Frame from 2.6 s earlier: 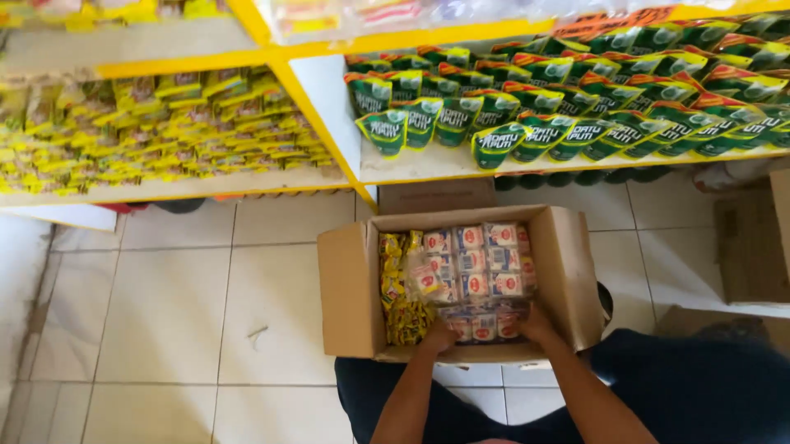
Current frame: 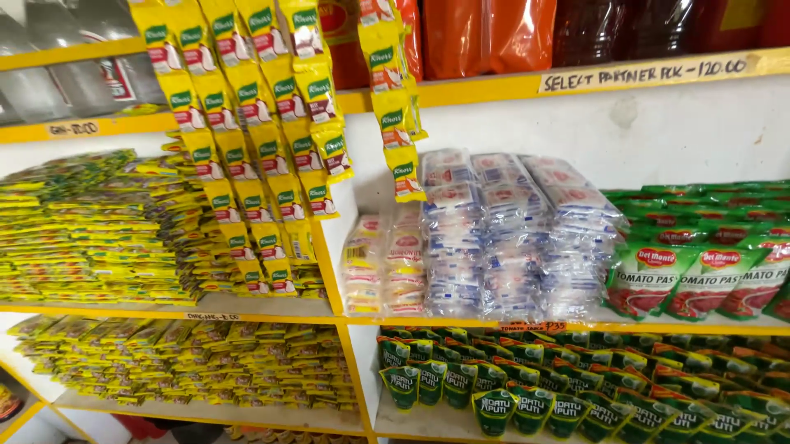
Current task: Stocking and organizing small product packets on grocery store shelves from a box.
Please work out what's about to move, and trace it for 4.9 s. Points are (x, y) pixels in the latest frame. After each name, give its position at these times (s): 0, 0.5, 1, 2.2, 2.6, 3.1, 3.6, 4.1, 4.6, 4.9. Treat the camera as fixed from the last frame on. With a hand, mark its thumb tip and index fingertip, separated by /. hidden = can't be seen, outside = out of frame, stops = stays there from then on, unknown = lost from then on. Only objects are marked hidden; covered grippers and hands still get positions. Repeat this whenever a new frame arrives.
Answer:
blue-and-white seasoning sachet pack: hidden (583, 316) (621, 162) (606, 164) (581, 190) stops

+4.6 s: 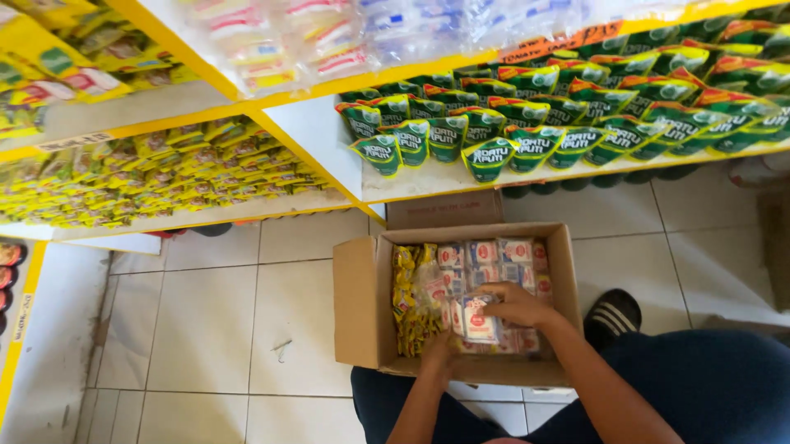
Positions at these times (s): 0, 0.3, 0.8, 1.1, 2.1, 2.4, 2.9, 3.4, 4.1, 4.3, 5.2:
blue-and-white seasoning sachet pack: (475, 319) (432, 302) (466, 222) hidden outside hidden hidden hidden hidden hidden outside
yellow-and-white Ajinomoto sachet pack: hidden (492, 358) (492, 358) (492, 358) (492, 358) (492, 358) (492, 358) (505, 345) (481, 350) (487, 339) (340, 307)
left hand: (450, 328)/(456, 328) (418, 315)/(420, 300) (429, 221)/(411, 175) outside outside unknown
right hand: (482, 314)/(471, 299) (477, 314)/(461, 284) unknown

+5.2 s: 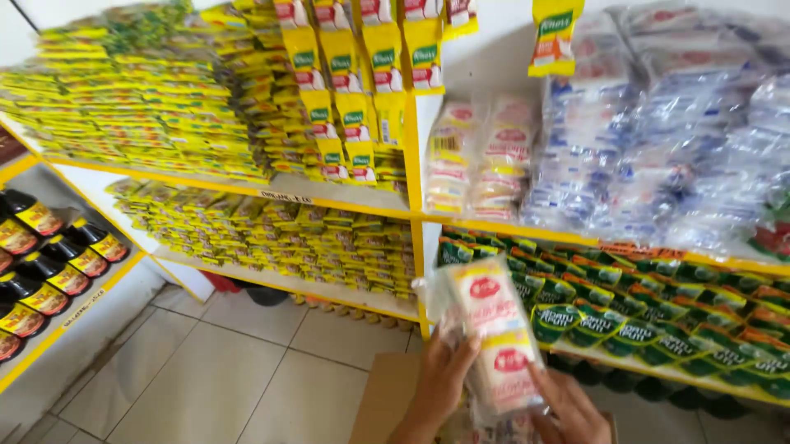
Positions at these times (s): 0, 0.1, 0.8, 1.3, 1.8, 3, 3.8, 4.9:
yellow-and-white Ajinomoto sachet pack: (494, 333) (501, 283) (458, 131) (456, 121) stops
yellow-and-white Ajinomoto sachet pack: hidden hidden hidden hidden hidden outside outside (492, 387)
left hand: (475, 340)/(468, 308) (477, 291)/(469, 262) (464, 137)/(467, 114) (455, 143)/(453, 129) (563, 129)/(537, 86) outside outside (490, 410)/(491, 398)
right hand: (530, 413)/(534, 369) (539, 360)/(542, 319) (480, 167)/(484, 130) (474, 174)/(473, 136) (562, 285)/(561, 259) outside outside (520, 430)/(509, 410)

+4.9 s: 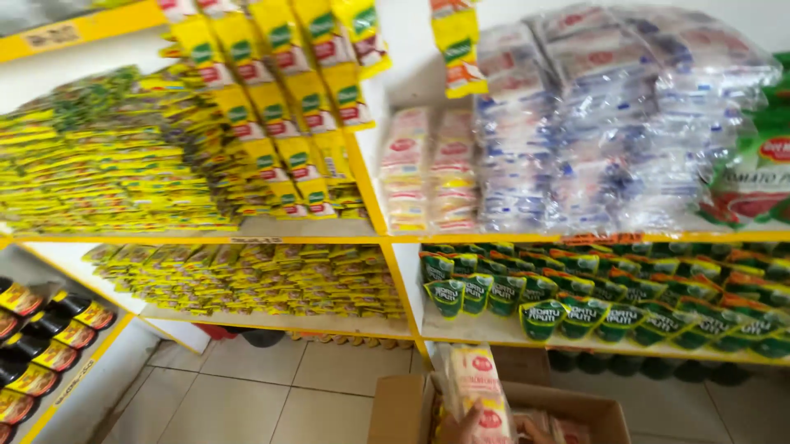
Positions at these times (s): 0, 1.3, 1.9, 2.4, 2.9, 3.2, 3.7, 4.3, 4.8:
yellow-and-white Ajinomoto sachet pack: (479, 392) (429, 106) (431, 111) hidden hidden hidden hidden (399, 137) hidden
yellow-and-white Ajinomoto sachet pack: hidden hidden hidden (594, 431) outside outside outside (491, 396) (400, 196)
left hand: (478, 417)/(478, 404) (447, 92)/(431, 83) (441, 103)/(426, 79) (542, 404)/(539, 399) outside outside outside (495, 434)/(474, 402) (393, 261)/(370, 213)
right hand: (514, 429)/(502, 410) (460, 207)/(462, 168) (490, 260)/(489, 215) (605, 399)/(587, 397) outside outside outside outside/(497, 408) (422, 263)/(416, 228)

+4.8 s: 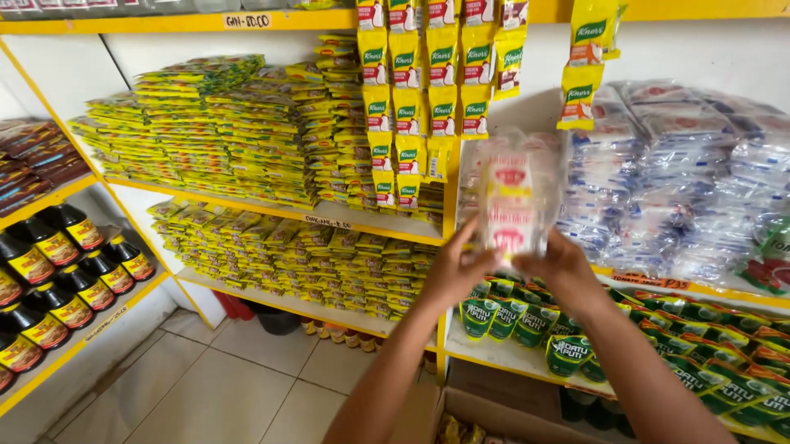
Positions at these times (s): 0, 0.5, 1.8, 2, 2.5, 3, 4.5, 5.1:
yellow-and-white Ajinomoto sachet pack: (515, 203) (508, 156) (545, 174) (545, 174) (545, 174) (545, 174) (545, 174) hidden
yellow-and-white Ajinomoto sachet pack: hidden hidden hidden outside outside outside (521, 384) (514, 156)
left hand: (499, 255)/(480, 214) (487, 200)/(480, 164) (497, 349)/(485, 320) outside outside outside (517, 404)/(483, 360) (495, 160)/(473, 135)
right hand: (519, 264)/(516, 235) (520, 174)/(535, 136) (554, 384)/(548, 361) outside outside outside unknown

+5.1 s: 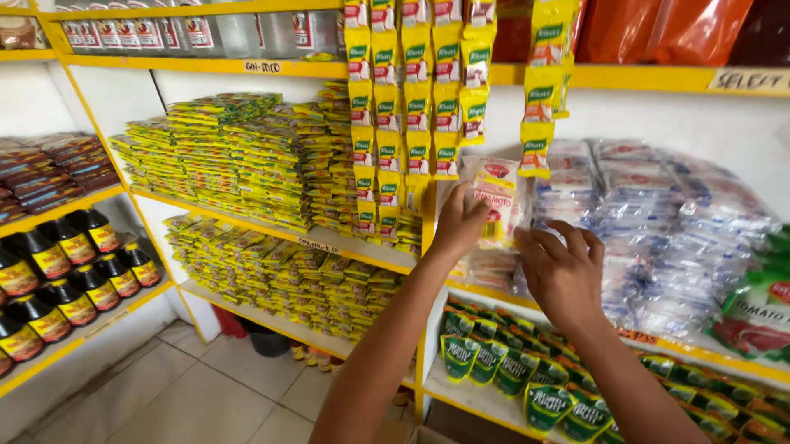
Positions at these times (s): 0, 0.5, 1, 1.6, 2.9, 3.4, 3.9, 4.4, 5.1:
blue-and-white seasoning sachet pack with barcode: outside outside outside outside outside outside outside (570, 290) (765, 156)
yellow-and-white Ajinomoto sachet pack: (494, 201) (499, 184) (491, 183) (539, 189) stops
left hand: (486, 204)/(470, 182) (493, 180)/(486, 168) (517, 191)/(515, 187) (511, 328)/(502, 308) outside outside unknown
right hand: (526, 258)/(520, 231) (520, 239)/(508, 209) (516, 264)/(512, 226) outside outside outside unknown

